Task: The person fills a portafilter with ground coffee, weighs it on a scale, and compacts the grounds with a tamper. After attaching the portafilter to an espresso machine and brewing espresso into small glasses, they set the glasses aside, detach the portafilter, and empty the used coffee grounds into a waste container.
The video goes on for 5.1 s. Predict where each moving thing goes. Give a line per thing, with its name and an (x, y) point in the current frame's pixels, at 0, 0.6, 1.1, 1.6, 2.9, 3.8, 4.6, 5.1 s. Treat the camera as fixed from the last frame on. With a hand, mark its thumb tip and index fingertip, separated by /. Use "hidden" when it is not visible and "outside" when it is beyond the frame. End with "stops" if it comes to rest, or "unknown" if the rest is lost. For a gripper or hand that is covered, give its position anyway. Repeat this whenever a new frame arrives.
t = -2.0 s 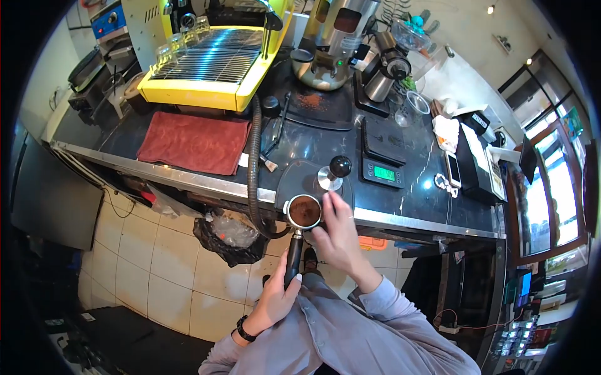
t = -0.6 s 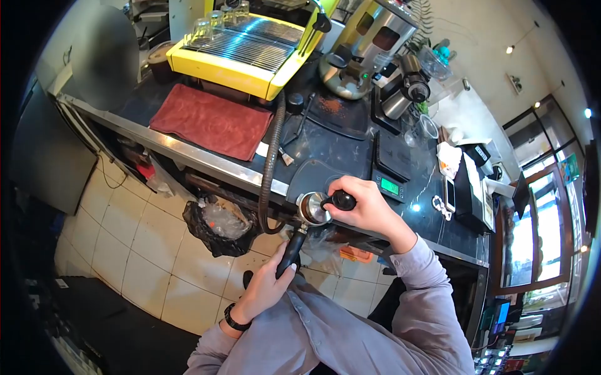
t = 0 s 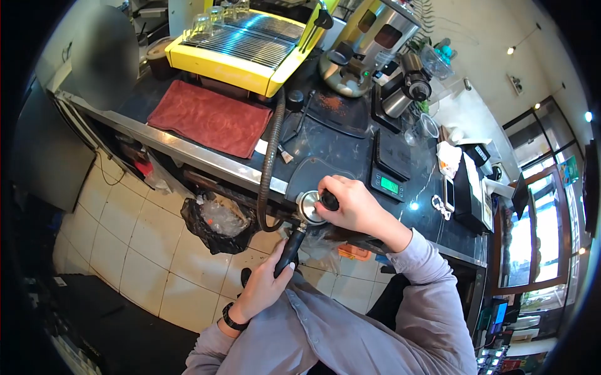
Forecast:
black-handled portafilter: (300, 228) (301, 229) (301, 228) (299, 250) (287, 258) (299, 244) (300, 229) (300, 229)
steel tamper with black knob: (322, 203) (323, 212) (358, 194) (394, 196) (394, 196) (394, 196) (358, 203) (328, 209)
left hand: (291, 266)/(284, 239) (290, 266)/(286, 238) (290, 266)/(286, 242) (290, 286)/(283, 266) (281, 293)/(276, 271) (287, 279)/(282, 257) (292, 261)/(288, 241) (294, 260)/(285, 238)
right hand: (318, 205)/(325, 193) (322, 214)/(346, 191) (347, 183)/(361, 179) (405, 180)/(402, 207) (346, 162)/(355, 182) (341, 157)/(347, 165) (345, 203)/(352, 188) (322, 212)/(327, 195)

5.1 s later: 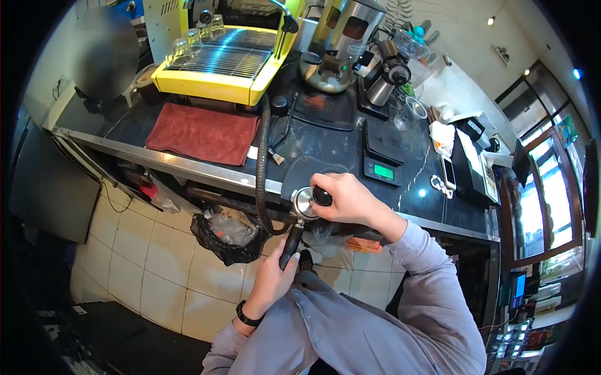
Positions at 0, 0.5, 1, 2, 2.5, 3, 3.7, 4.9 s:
black-handled portafilter: (299, 225) (300, 225) (297, 222) (296, 224) (296, 225) (274, 212) (173, 38) (190, 6)
steel tamper with black knob: (315, 199) (304, 202) (303, 198) (313, 201) (320, 195) (338, 167) stops
left hand: (296, 254)/(286, 235) (292, 258)/(285, 239) (289, 254)/(281, 233) (289, 254)/(284, 236) (289, 253)/(282, 237) (266, 249)/(262, 225) (142, 55)/(154, 58) outside/(171, 8)
right hand: (314, 204)/(317, 188) (327, 209)/(306, 198) (325, 209)/(324, 206) (316, 208)/(332, 186) (317, 197)/(332, 179) (320, 157)/(343, 137) (147, 84)/(155, 87) outside/(180, 12)

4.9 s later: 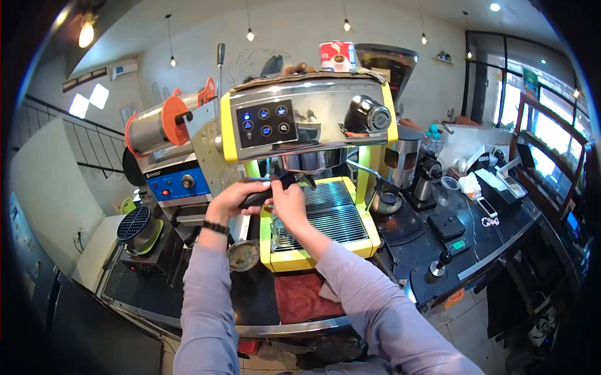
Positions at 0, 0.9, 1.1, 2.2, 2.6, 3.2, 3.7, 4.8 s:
black-handled portafilter: (280, 185) (328, 189) (332, 194) stops
black digital scale with green display: (449, 232) (449, 232) (449, 232) (449, 232) (449, 232) (449, 228) (459, 221) (324, 236)
left hand: (267, 184)/(272, 193) (260, 125)/(255, 107) (266, 131)/(263, 111) (274, 139)/(264, 110) (269, 143)/(264, 111) (274, 140)/(266, 110) (269, 142)/(264, 112) (320, 271)/(302, 249)
right hand: (271, 177)/(270, 192) (331, 219)/(336, 182) (357, 272)/(354, 235) (479, 118)/(478, 120) (451, 116)/(454, 112) (443, 250)/(468, 219) (459, 251)/(485, 206) (340, 259)/(358, 222)

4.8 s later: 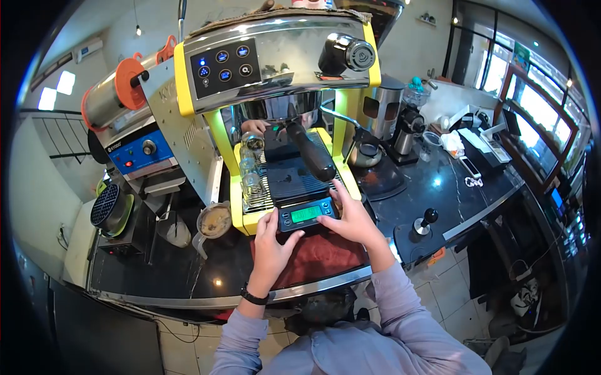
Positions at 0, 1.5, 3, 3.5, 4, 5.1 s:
small clear shot glass: (248, 165) (238, 170) (280, 165) stops
small clear shot glass: (251, 181) (243, 185) (303, 157) stops
left hand: (297, 232)/(275, 208) (242, 160)/(231, 170) (294, 181)/(273, 161) (294, 194)/(263, 172) (291, 223)/(257, 193) (209, 156)/(192, 131)
right hand: (319, 218)/(336, 176) (239, 196)/(252, 182) (296, 175)/(305, 148) (310, 164)/(317, 151) (328, 224)/(325, 199) (358, 230)/(365, 230)

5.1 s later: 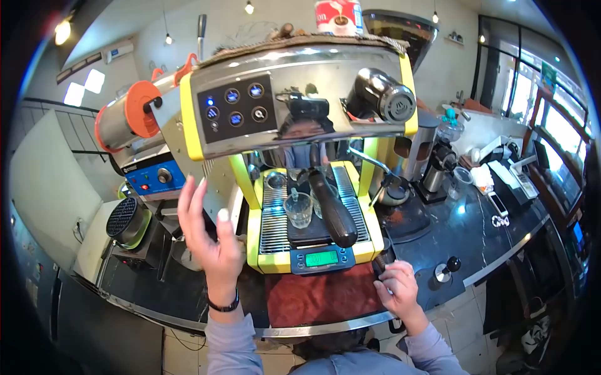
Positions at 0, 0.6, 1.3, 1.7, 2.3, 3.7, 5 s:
left hand: (218, 211)/(201, 182) (260, 140)/(238, 96) (275, 143)/(258, 96) (277, 141)/(253, 93) stops
right hand: (376, 284)/(383, 285) (338, 292)/(335, 279) (308, 278)/(299, 267) (312, 278)/(302, 268) (410, 283)/(420, 267) (409, 279)/(426, 248) (351, 273)/(353, 250)

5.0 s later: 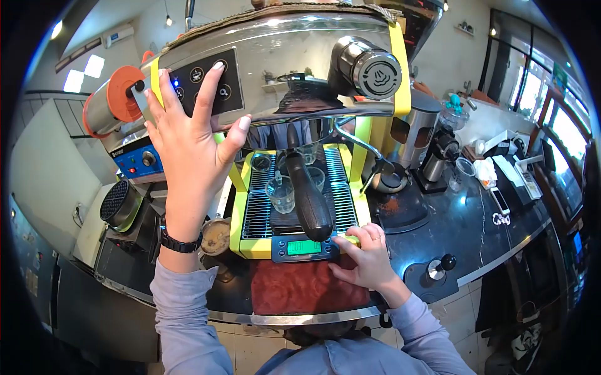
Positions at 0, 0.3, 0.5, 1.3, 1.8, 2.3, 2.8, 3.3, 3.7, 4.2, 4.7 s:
right hand: (335, 265)/(336, 241) (329, 264)/(332, 239) (329, 267)/(332, 237) (449, 269)/(476, 241) (450, 272)/(477, 245) (428, 288)/(455, 264) (424, 300)/(451, 277) (474, 274)/(499, 254) (490, 258)/(511, 240) (488, 261)/(510, 241) (489, 275)/(513, 258)

